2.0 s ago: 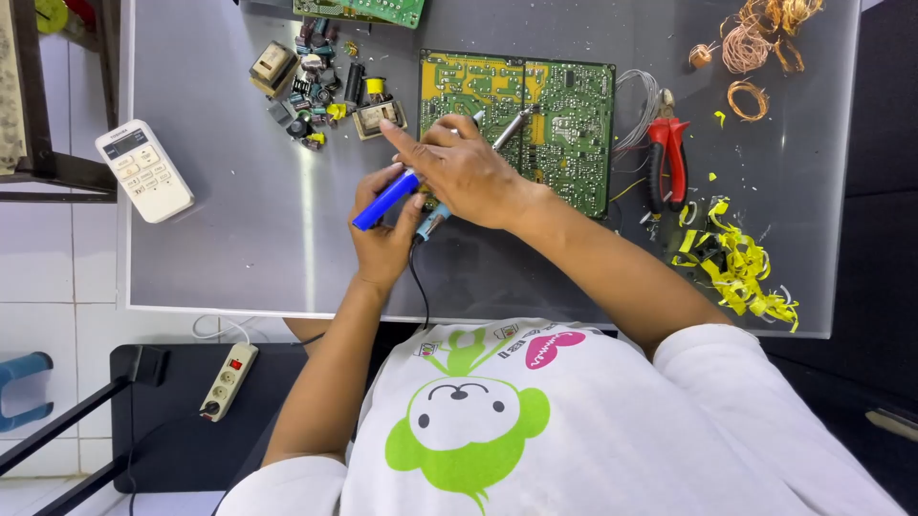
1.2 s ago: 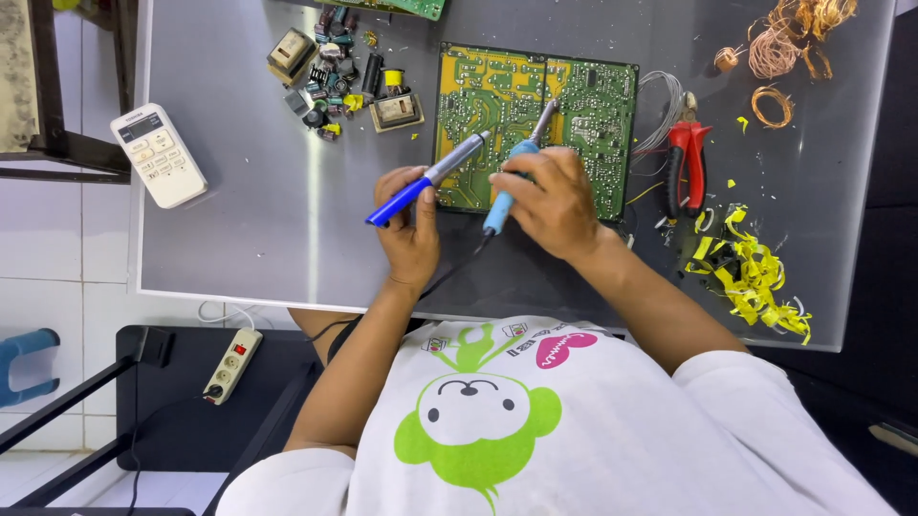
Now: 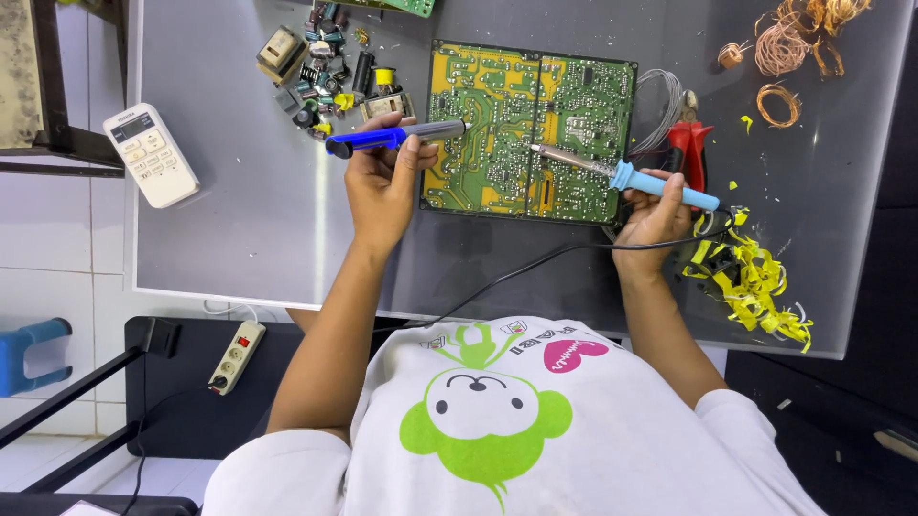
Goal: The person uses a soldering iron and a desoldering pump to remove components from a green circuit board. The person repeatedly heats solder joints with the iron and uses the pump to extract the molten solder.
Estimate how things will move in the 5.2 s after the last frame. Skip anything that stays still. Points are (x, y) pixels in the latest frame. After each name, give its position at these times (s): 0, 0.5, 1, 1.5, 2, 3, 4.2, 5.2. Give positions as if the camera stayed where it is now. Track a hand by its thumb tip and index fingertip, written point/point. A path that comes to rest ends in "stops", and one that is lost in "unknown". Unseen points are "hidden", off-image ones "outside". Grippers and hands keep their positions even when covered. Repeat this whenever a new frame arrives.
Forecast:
blue and silver desoldering pump: (399, 136) (389, 113) (387, 102) (397, 94) (417, 89) (439, 90) (425, 85) (430, 78)
left hand: (413, 138)/(400, 118) (370, 102)/(384, 89) (308, 90)/(406, 95) (377, 74)/(393, 52) (390, 76)/(412, 49) (463, 91)/(468, 67) (408, 71)/(422, 35) (432, 70)/(459, 54)

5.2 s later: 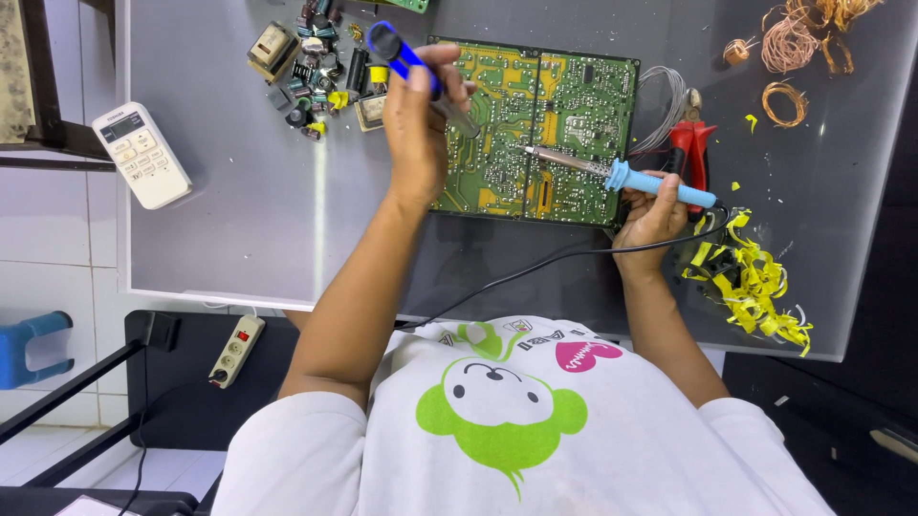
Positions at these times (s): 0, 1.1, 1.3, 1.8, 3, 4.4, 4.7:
blue and silver desoldering pump: (422, 80) (380, 116) (389, 115) (433, 108) (330, 126) (454, 124) (385, 134)
left hand: (423, 72)/(452, 55) (361, 105)/(373, 71) (371, 106)/(386, 69) (453, 113)/(449, 72) (285, 101)/(326, 69) (464, 145)/(466, 105) (356, 135)/(410, 126)

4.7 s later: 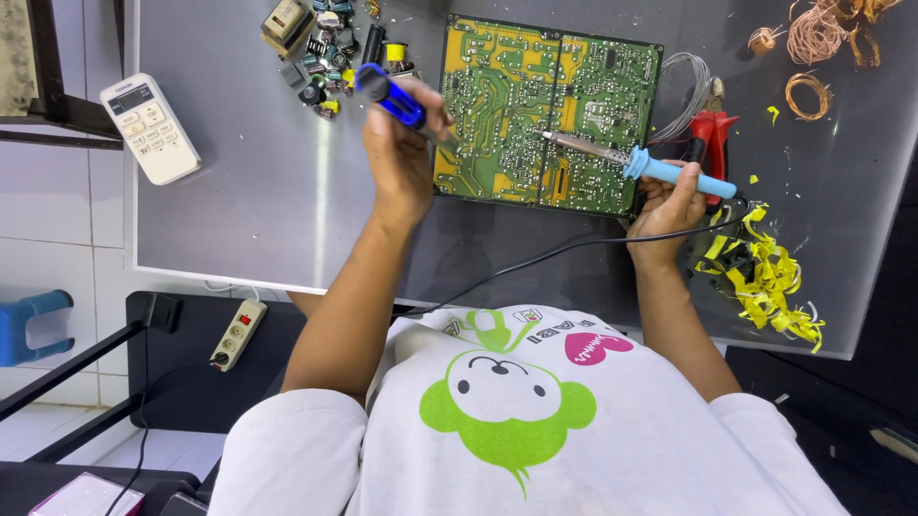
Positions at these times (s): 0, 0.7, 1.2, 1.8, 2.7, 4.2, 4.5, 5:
blue and silver desoldering pump: (409, 112) (369, 104) (402, 105) (470, 114) (372, 104) (439, 51) (426, 53) (381, 69)
left hand: (380, 111)/(434, 105) (351, 86)/(345, 42) (389, 90)/(391, 50) (483, 132)/(482, 85) (307, 90)/(395, 116) (459, 58)/(463, 25) (445, 53)/(448, 22) (347, 52)/(399, 60)

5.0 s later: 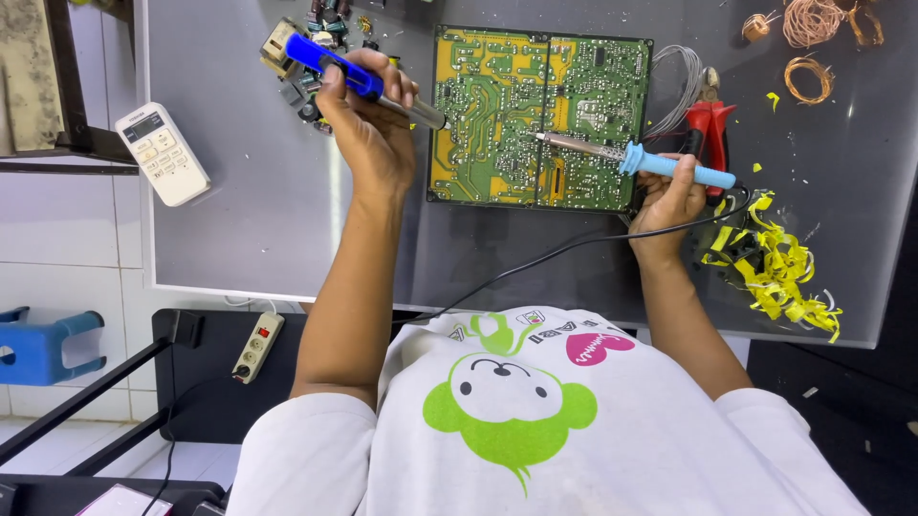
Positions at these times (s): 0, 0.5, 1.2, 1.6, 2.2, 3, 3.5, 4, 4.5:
blue and silver desoldering pump: (367, 83) (388, 64) (437, 48) (415, 59) (370, 78) (405, 46) (415, 42) (430, 35) (422, 38)
left hand: (333, 69)/(384, 73) (368, 54)/(395, 30) (454, 53)/(455, 18) (423, 59)/(440, 36) (356, 66)/(359, 17) (392, 34)/outside (402, 32)/outside (428, 29)/outside (435, 40)/(441, 2)

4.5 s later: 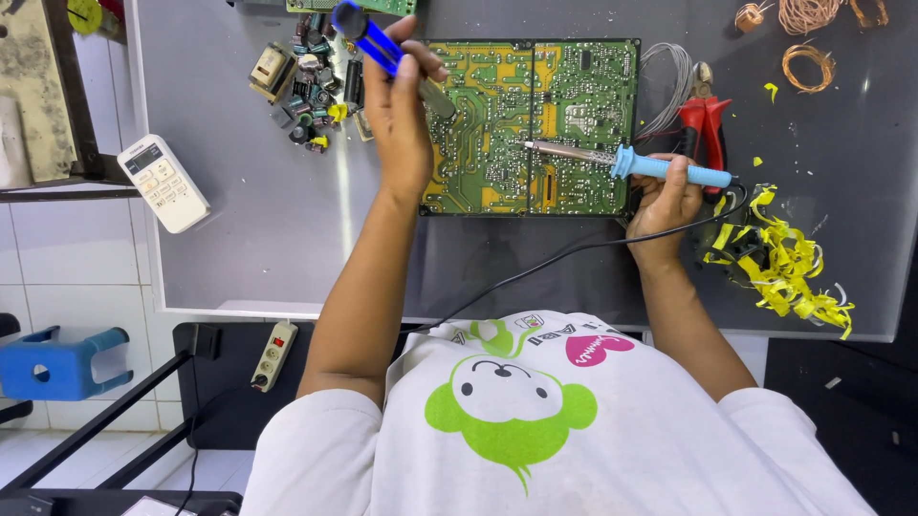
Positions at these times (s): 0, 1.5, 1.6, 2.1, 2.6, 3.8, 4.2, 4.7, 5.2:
blue and silver desoldering pump: (394, 60) (407, 64) (423, 60) (386, 79) (357, 99) (444, 60) (393, 75) (354, 102) (375, 75)
left hand: (408, 61)/(411, 23) (396, 53)/(417, 25) (445, 67)/(444, 28) (371, 82)/(408, 50) (329, 81)/(362, 66) (467, 69)/(459, 28) (399, 74)/(413, 45) (329, 76)/(353, 51) (373, 64)/(362, 26)

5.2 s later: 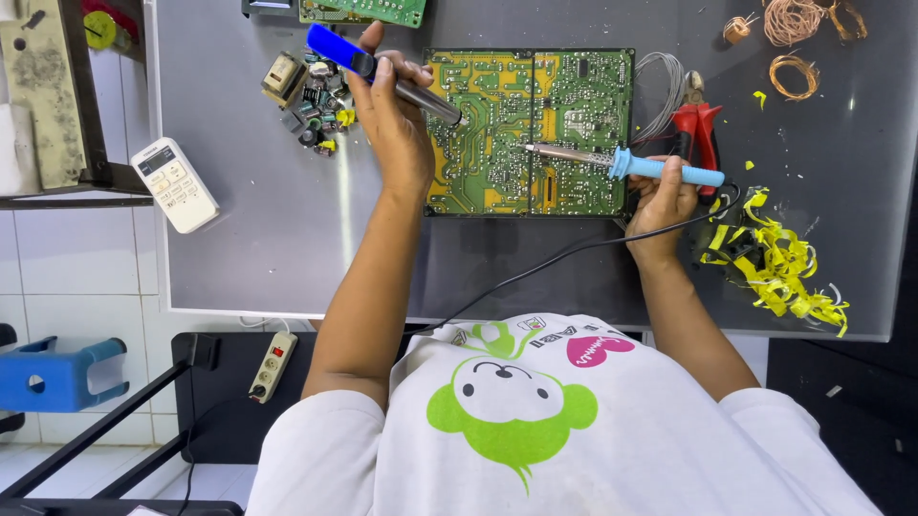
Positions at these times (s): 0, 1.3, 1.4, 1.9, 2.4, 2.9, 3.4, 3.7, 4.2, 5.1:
blue and silver desoldering pump: (386, 76) (384, 72) (372, 94) (360, 98) (410, 84) (430, 79) (471, 80) (422, 83) (369, 108) (425, 73)
left hand: (384, 65)/(374, 31) (363, 66)/(401, 47) (300, 100)/(397, 102) (341, 79)/(349, 42) (412, 75)/(382, 41) (435, 71)/(411, 37) (488, 85)/(468, 34) (401, 76)/(443, 65) (352, 89)/(369, 67) (423, 67)/(419, 36)

